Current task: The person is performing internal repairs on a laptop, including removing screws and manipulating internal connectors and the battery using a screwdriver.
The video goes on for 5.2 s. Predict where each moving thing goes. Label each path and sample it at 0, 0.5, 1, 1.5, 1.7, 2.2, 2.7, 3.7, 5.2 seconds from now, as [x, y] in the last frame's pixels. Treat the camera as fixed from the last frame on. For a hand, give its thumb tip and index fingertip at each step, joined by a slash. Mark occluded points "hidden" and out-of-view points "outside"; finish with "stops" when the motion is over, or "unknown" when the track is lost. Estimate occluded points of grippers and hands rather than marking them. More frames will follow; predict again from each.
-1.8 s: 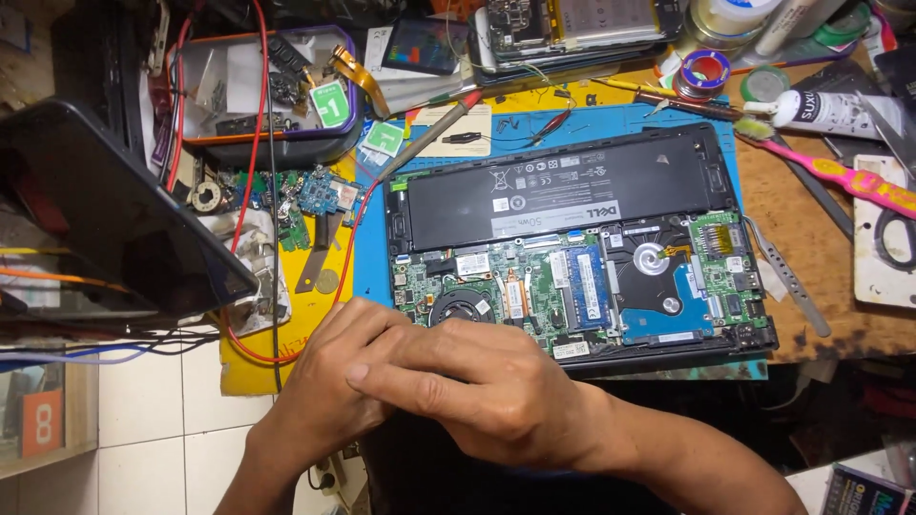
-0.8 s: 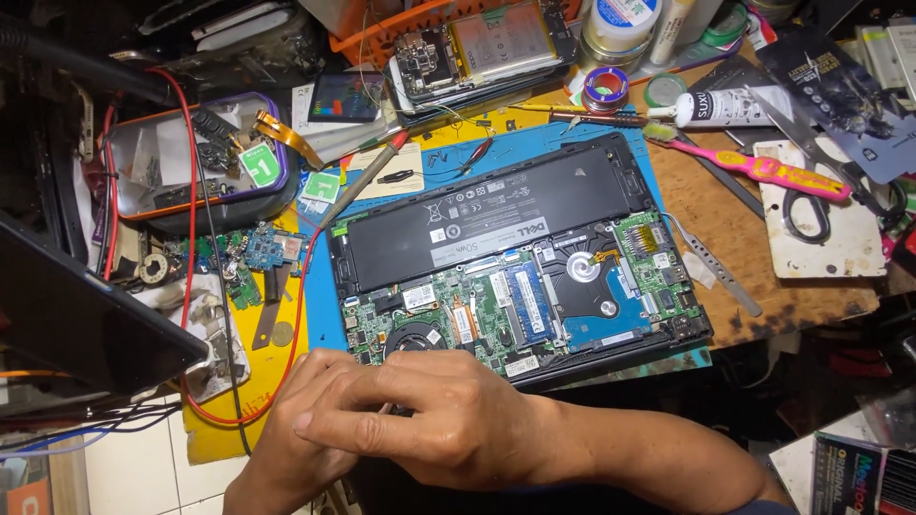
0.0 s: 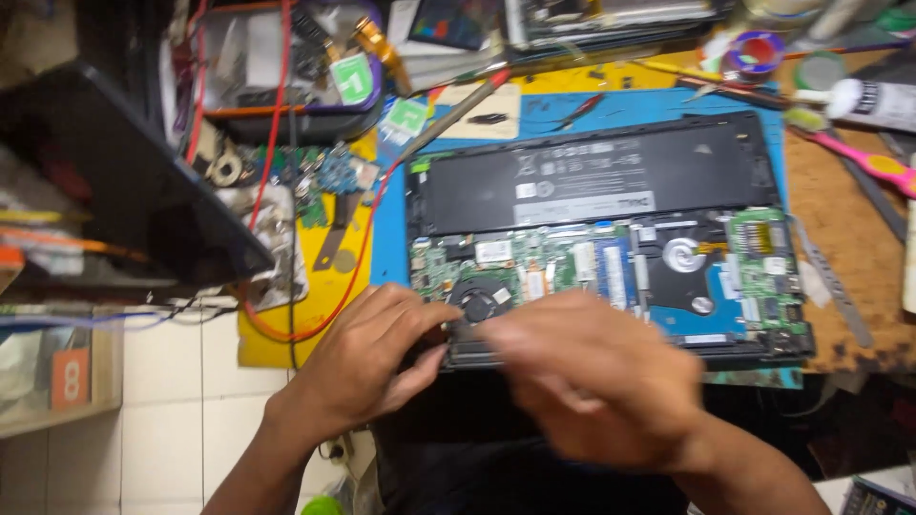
thin metal screwdriver: hidden [733, 276] [694, 236] [599, 72] [588, 81] [591, 100] [586, 95] [591, 171] [592, 184]
left hand: [442, 343]/[454, 312] [486, 278]/[495, 245] [557, 169]/[563, 146] [517, 113]/[523, 53] [517, 108]/[524, 57] [520, 114]/[524, 85] [501, 106]/[512, 87] [549, 229]/[555, 205] [563, 218]/[550, 210]
right hand: [517, 361]/[505, 340] [772, 279]/[838, 242] [694, 246]/[755, 203] [623, 59]/outside [619, 78]/[659, 30] [619, 89]/[662, 57] [619, 86]/[652, 60] [564, 169]/[568, 159] [539, 204]/[574, 185]

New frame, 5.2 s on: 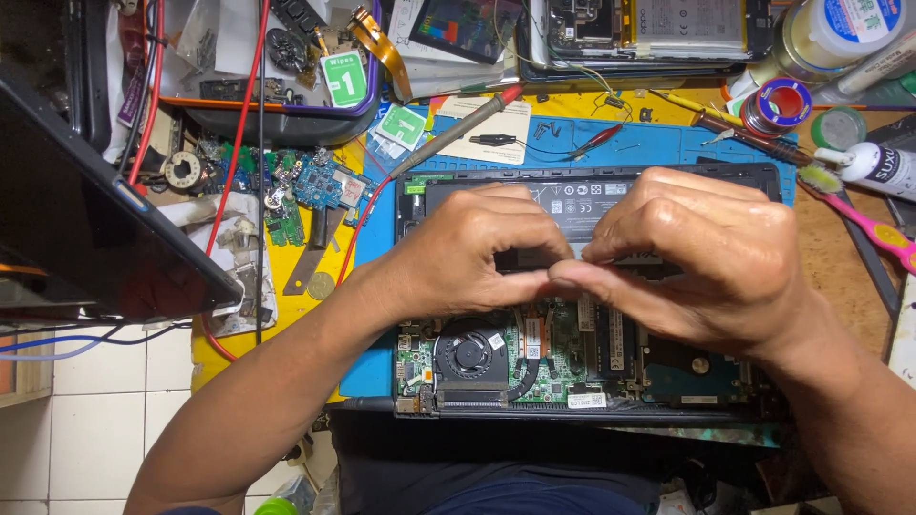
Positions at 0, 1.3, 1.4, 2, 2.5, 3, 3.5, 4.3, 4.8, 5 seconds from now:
thin metal screwdriver: [618, 260] hidden hidden [598, 260] [590, 257] [567, 270] [576, 277] [750, 274] [806, 271] [848, 279]
left hand: [573, 280]/[559, 267] [541, 277]/[582, 252] [550, 282]/[562, 270] [519, 268]/[538, 180] [520, 270]/[537, 180] [517, 270]/[536, 185] [522, 269]/[533, 190] [522, 272]/[545, 181] stops
right hand: [555, 274]/[597, 258] [567, 283]/[551, 248] [562, 289]/[567, 260] [545, 277]/[565, 261] [543, 271]/[565, 259] [550, 286]/[543, 263] [596, 281]/[592, 216] [767, 276]/[808, 227] [842, 269]/[895, 226] [885, 277]/outside

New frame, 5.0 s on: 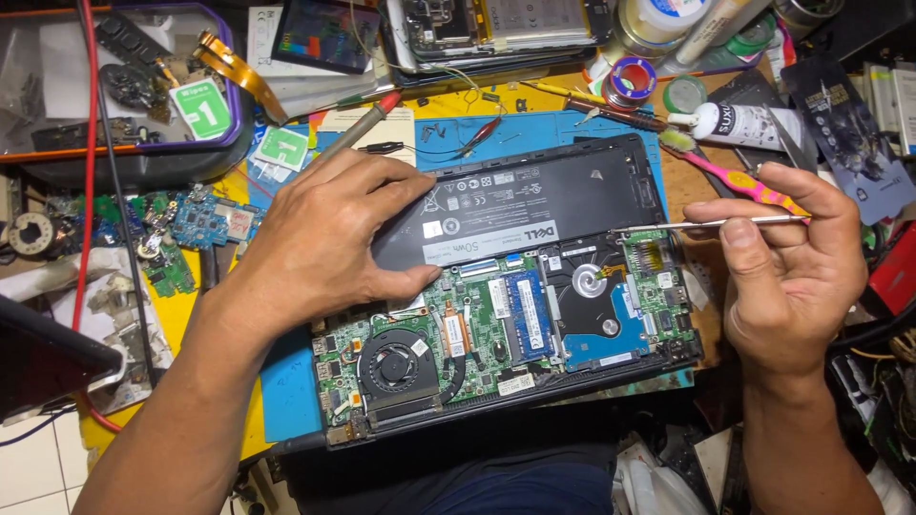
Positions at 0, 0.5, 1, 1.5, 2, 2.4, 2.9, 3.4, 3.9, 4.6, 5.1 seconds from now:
thin metal screwdriver: [708, 225] [728, 231] [724, 231] [722, 234] [690, 214] [686, 206] [703, 210] [688, 214] [685, 220] [706, 225] [709, 235]
left hand: [431, 270]/[431, 182] [431, 277]/[433, 178] [431, 276]/[433, 179] [432, 278]/[434, 178] [437, 266]/[435, 183] [437, 268]/[433, 181] [438, 268]/[434, 182] [439, 269]/[433, 182] [439, 270]/[433, 181] [411, 280]/[409, 183] [407, 284]/[409, 193]
right hand: [734, 217]/[771, 174] [752, 226]/[786, 191] [748, 225]/[785, 187] [730, 231]/[775, 187] [679, 207]/[695, 162] [662, 202]/[710, 150] [671, 200]/[704, 169] [697, 209]/[700, 166] [692, 207]/[700, 185] [706, 205]/[728, 198] [734, 213]/[742, 212]

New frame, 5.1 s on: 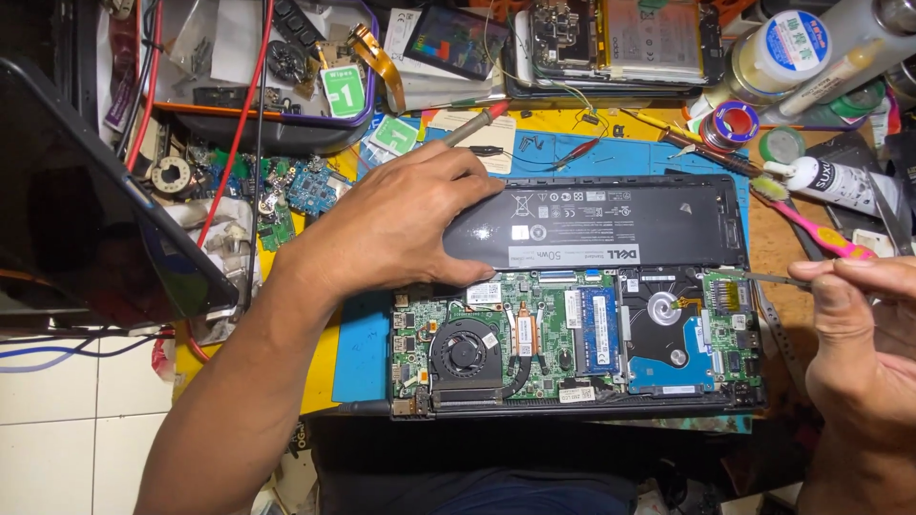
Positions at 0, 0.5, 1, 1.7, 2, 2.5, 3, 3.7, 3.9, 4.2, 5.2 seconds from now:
thin metal screwdriver: [794, 282] [695, 221] [582, 152] [550, 162] [555, 157] [553, 157] [571, 203] [598, 272] [593, 272] [574, 269] [736, 178]
left hand: [486, 277]/[503, 193] [497, 252]/[495, 179] [495, 242]/[479, 189] [499, 241]/[480, 188] [511, 234]/[503, 140] [511, 239]/[508, 153] [513, 238]/[509, 166] [517, 239]/[506, 179] [516, 239]/[504, 181] [517, 239]/[505, 182] [517, 200]/[510, 195]
right hand: [825, 264]/[833, 265] [787, 228]/[778, 190] [611, 169]/[584, 137] [571, 150]/[562, 142] [572, 148]/[565, 136] [572, 147]/[568, 136] [627, 237]/[627, 214] [608, 277]/[608, 258] [604, 279]/[601, 259] [583, 281]/[582, 260] [765, 173]/[762, 147]

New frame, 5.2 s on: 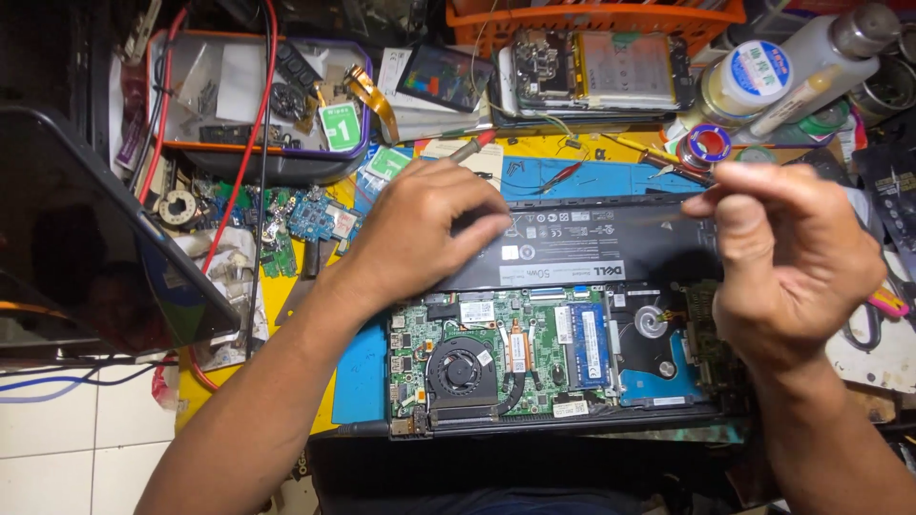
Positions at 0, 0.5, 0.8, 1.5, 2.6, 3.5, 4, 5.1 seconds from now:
thin metal screwdriver: [708, 200] [717, 182] hidden hidden [751, 193] [763, 196] [853, 206] [680, 327]
left hand: [509, 223]/[502, 219] [524, 175]/[510, 170] [479, 203]/[475, 191] [353, 341]/[351, 312] [497, 169]/[496, 152] [497, 197]/[488, 179] [503, 209]/[502, 169] [515, 223]/[499, 242]
right hand: [733, 195]/[730, 171] [698, 176]/[698, 146] [715, 171]/[699, 153] unknown

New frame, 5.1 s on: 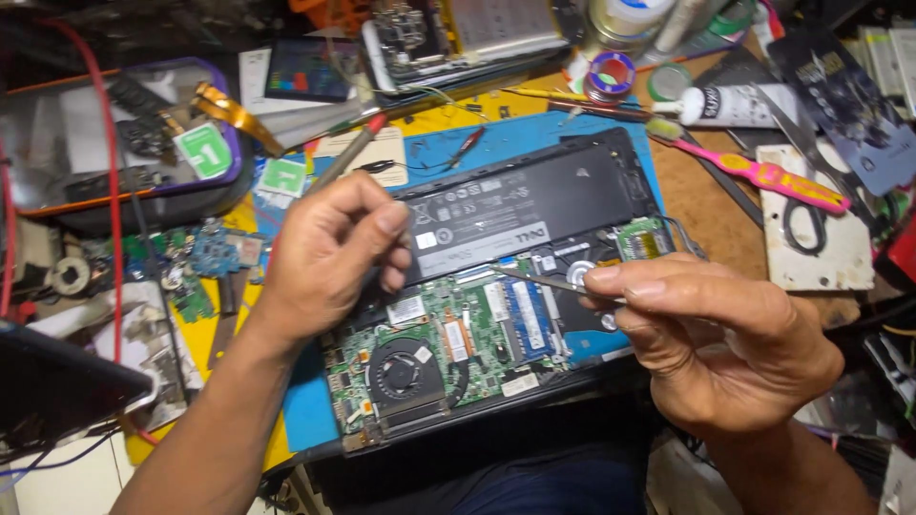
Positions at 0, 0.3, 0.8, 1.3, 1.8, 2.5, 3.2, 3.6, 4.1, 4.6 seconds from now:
thin metal screwdriver: [572, 288] [499, 277] [487, 278] [494, 285] [541, 265] [556, 250] [547, 251] [539, 241] [559, 243] [501, 263]
left hand: [400, 212]/[392, 235] [416, 229]/[414, 256] [423, 244]/[415, 262] [430, 249]/[418, 265] [425, 246]/[450, 243] [448, 281]/[432, 200] [449, 276]/[429, 201] [444, 268]/[429, 202] [442, 265]/[431, 204] [404, 235]/[388, 182]
right hand: [624, 316]/[650, 287] [561, 301]/[578, 281] [538, 296]/[557, 281] [539, 313]/[562, 291] [596, 278]/[614, 260] [567, 250]/[569, 231] [535, 255]/[548, 236] [543, 242]/[535, 214] [547, 226]/[567, 230] [504, 256]/[514, 243]

